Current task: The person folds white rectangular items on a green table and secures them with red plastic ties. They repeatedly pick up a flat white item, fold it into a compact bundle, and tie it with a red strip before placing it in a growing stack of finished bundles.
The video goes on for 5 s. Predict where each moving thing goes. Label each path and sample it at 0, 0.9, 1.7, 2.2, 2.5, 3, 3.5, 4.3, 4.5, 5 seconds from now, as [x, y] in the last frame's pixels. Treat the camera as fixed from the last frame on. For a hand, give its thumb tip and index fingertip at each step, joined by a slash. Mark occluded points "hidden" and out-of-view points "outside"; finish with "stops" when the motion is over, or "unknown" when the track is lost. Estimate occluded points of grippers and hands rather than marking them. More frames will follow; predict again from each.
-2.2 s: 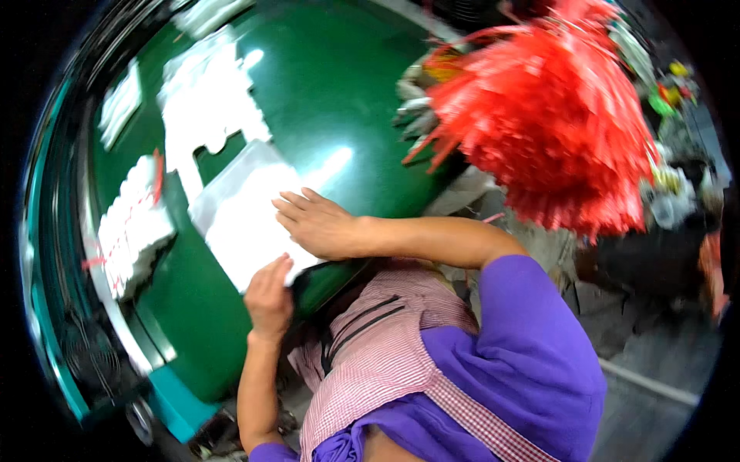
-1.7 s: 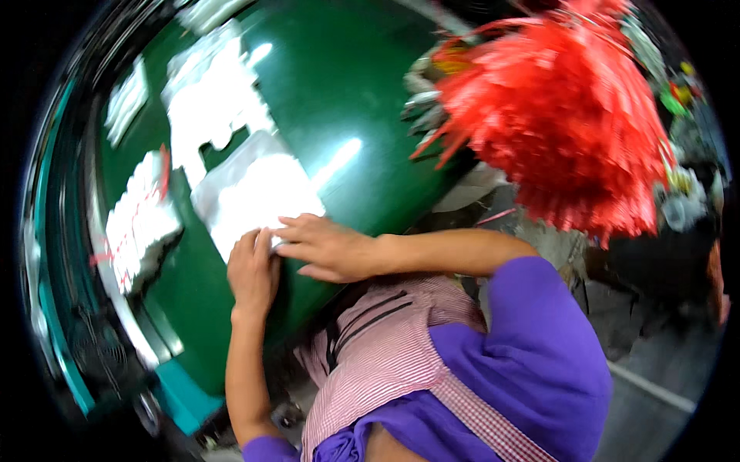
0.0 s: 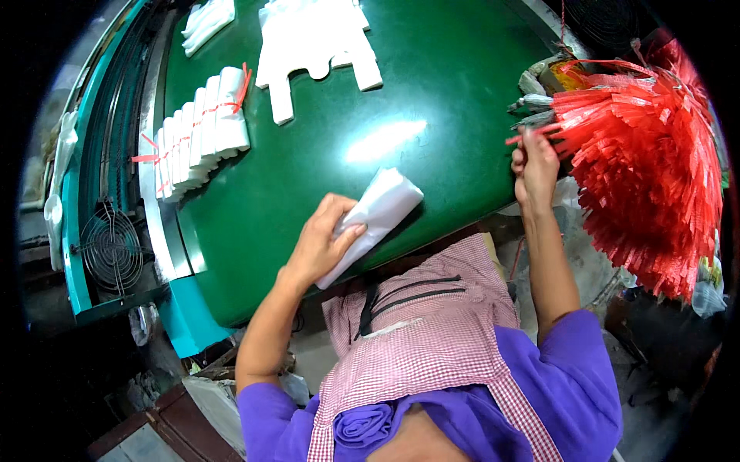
stack of white plastic bags: [370, 225] [354, 230] [346, 224] [261, 109] [243, 90] stops
stack of white plastic bags: [312, 35] [312, 35] [312, 35] [312, 35] [315, 27] [338, 171] [331, 162] [334, 152] [335, 158] [347, 215]
red plastic tie strip: [534, 134] [290, 162] [304, 207] [261, 105] [247, 82] stops
left hand: [359, 230]/[355, 209] [336, 214]/[335, 194] [292, 194]/[290, 196] [244, 167]/[234, 154] [267, 117]/[259, 104] [345, 294]/[336, 241] [340, 208]/[339, 199] [345, 209]/[336, 188] [339, 201]/[337, 186] [336, 244]/[340, 231]
right hand: [524, 129]/[518, 130] [356, 220]/[357, 220] [344, 237]/[342, 231] [268, 113]/[268, 89] [323, 73]/[327, 69] [437, 239]/[402, 205] [397, 208]/[382, 200] [372, 214]/[353, 177] [395, 241]/[377, 203] [393, 216]/[367, 213]

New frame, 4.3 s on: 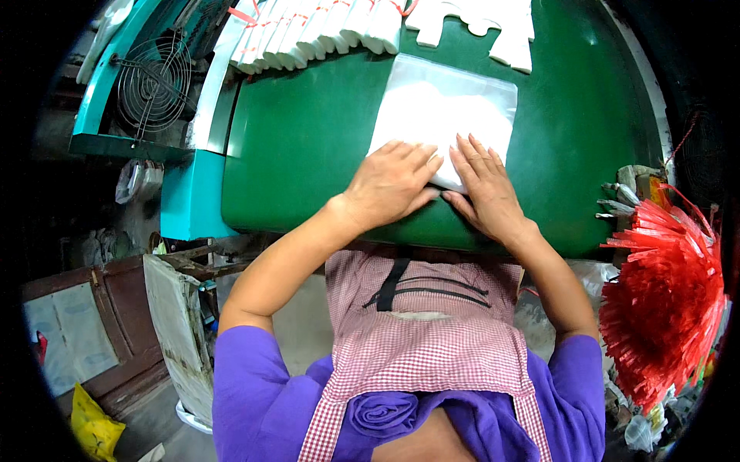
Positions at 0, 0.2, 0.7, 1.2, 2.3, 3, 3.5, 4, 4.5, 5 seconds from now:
stack of white plastic bags: [445, 121] [440, 127] [425, 184] [441, 196] [412, 247] [428, 184] [424, 177] [414, 179] [423, 13] outside
stack of white plastic bags: [476, 12] [476, 12] [476, 12] [476, 12] [476, 12] [476, 12] [476, 12] [476, 12] outside [480, 81]
red plastic tie strip: hidden hidden hidden hidden [521, 176] [422, 121] [411, 163] [395, 135] [415, 2] outside
left hand: [431, 179]/[436, 155] [424, 167]/[431, 153] [402, 206]/[413, 195] [413, 218]/[428, 199] [388, 240]/[398, 225] [393, 160]/[399, 151] [396, 183]/[392, 181] [359, 110]/[361, 109] [403, 49]/[407, 33] [404, 156]/[417, 116]
right hand: [449, 197]/[453, 154] [464, 233]/[468, 191] [467, 210]/[448, 194] [470, 237]/[473, 194] [400, 261]/[390, 253] [415, 193]/[411, 187] [408, 165]/[400, 162] [435, 180]/[416, 146] [456, 15]/[462, 4] [478, 159]/[483, 142]

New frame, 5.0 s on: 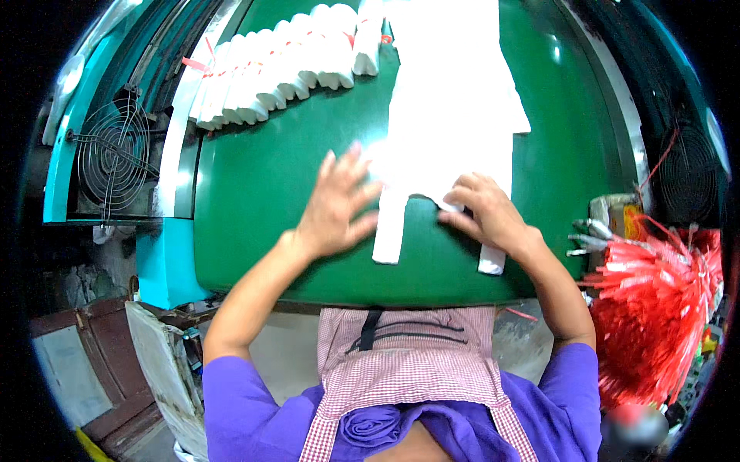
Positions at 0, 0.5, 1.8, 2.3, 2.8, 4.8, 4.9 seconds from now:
stack of white plastic bags: [451, 127] [464, 177] [460, 158] [429, 243] [433, 236] [436, 255] [426, 250]
red plastic tie strip: hidden hidden hidden hidden hidden [453, 183] [422, 182]
left hand: [375, 218]/[386, 176] [358, 260]/[375, 249] [403, 208]/[425, 187] [369, 254]/[389, 247] [383, 247]/[405, 235] [408, 245]/[419, 233] [413, 245]/[426, 226]
right hand: [450, 215]/[455, 196] [472, 287]/[472, 264] [419, 236]/[431, 194] [449, 239]/[439, 210] [459, 271]/[449, 244] [441, 252]/[430, 245] [443, 234]/[430, 230]

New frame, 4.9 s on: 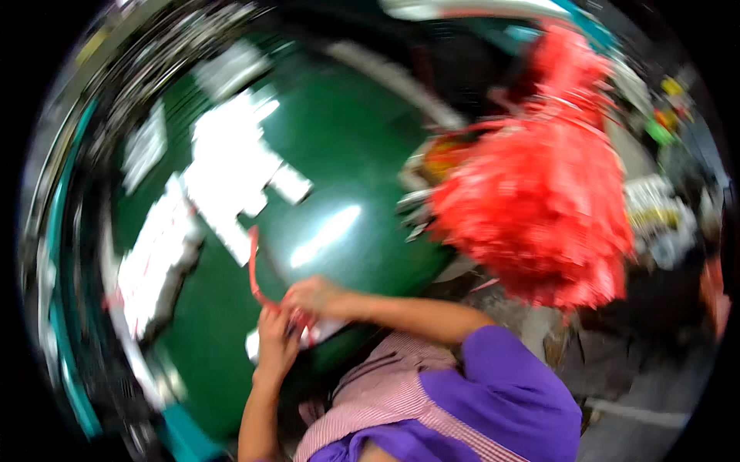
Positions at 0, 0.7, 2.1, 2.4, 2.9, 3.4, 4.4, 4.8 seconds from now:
stack of white plastic bags: [295, 335] [304, 335] [199, 215] stops
stack of white plastic bags: [229, 162] [229, 162] [235, 166] [269, 239] [293, 278] [301, 290] [290, 268] [305, 322]
red plastic tie strip: [261, 295] [284, 302] [200, 207] stops
left hand: [301, 333]/[297, 315] [304, 318]/[304, 318] [199, 311]/[181, 303] [246, 334]/[223, 313] [301, 366]/[301, 356] [327, 355]/[328, 339] [291, 322]/[294, 307] [292, 345]/[300, 328]
right hand: [293, 319]/[290, 320] [320, 315]/[313, 320] [235, 203]/[241, 195] [300, 297]/[295, 288] [398, 315]/[366, 308] [340, 331]/[334, 321] [342, 321]/[335, 295] [339, 325]/[319, 320]

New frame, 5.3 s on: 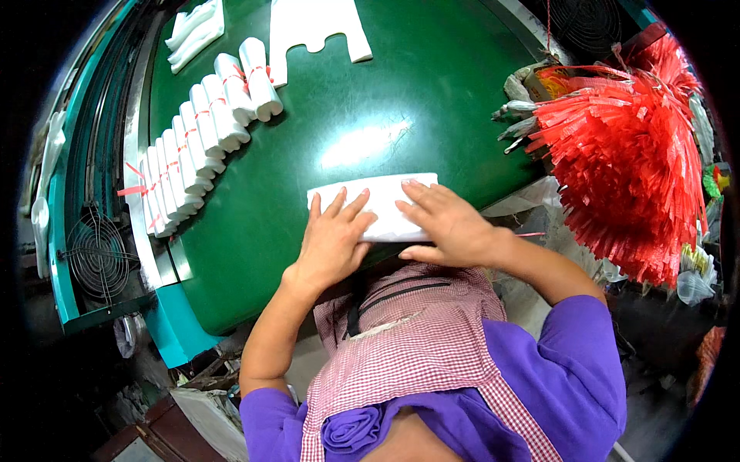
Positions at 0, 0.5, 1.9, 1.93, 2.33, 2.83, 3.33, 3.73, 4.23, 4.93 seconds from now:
stack of white plastic bags: [375, 208] [385, 200] [348, 216] [345, 217] [333, 217] [342, 222] [269, 61] [252, 65] [259, 63] [259, 63]
stack of white plastic bags: [314, 20] [314, 20] [314, 20] [314, 20] [314, 20] [314, 20] [314, 20] [326, 56] [358, 131] [362, 138]
red plastic tie strip: hidden hidden [316, 163] [319, 163] [295, 224] [301, 202] [276, 113] [265, 59] [259, 53] [259, 53]
left hand: [359, 238]/[367, 215] [370, 209]/[363, 180] [315, 206]/[319, 207] [314, 204]/[318, 206] [334, 237]/[328, 239] [270, 185]/[272, 186] [288, 97]/[282, 70] [287, 106]/[277, 85] [358, 270]/[355, 220] [338, 252]/[339, 238]
right hand: [412, 245]/[405, 200] [456, 158]/[452, 152] [341, 243]/[343, 229] [337, 248]/[339, 236] [327, 216]/[320, 216] [354, 223]/[323, 201] [285, 56]/[284, 49] [357, 99]/[362, 96] [357, 122]/[354, 90] [457, 219]/[435, 206]

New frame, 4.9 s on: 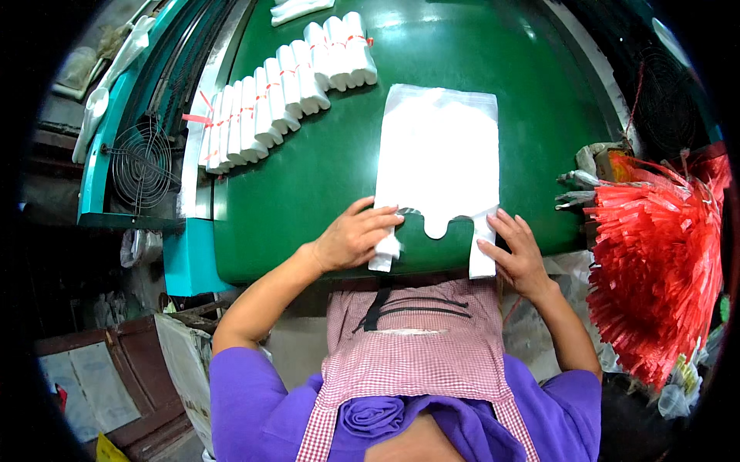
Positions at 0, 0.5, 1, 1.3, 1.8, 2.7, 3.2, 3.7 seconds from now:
stack of white plastic bags: [439, 156] [436, 165] [435, 164] [430, 154] [432, 147] [432, 224] [448, 225] [382, 258]
left hand: [379, 251]/[384, 239] [392, 233]/[398, 224] [418, 244]/[434, 227] [431, 190]/[427, 182] [414, 194]/[423, 178] [417, 248]/[427, 231] [431, 221]/[435, 195] [373, 257]/[380, 243]
right hand: [496, 260]/[481, 241] [497, 258]/[484, 245] [449, 224]/[442, 205] [450, 211]/[451, 175] [473, 228]/[464, 208] [461, 271]/[458, 232] [503, 204]/[502, 194] [438, 228]/[432, 224]

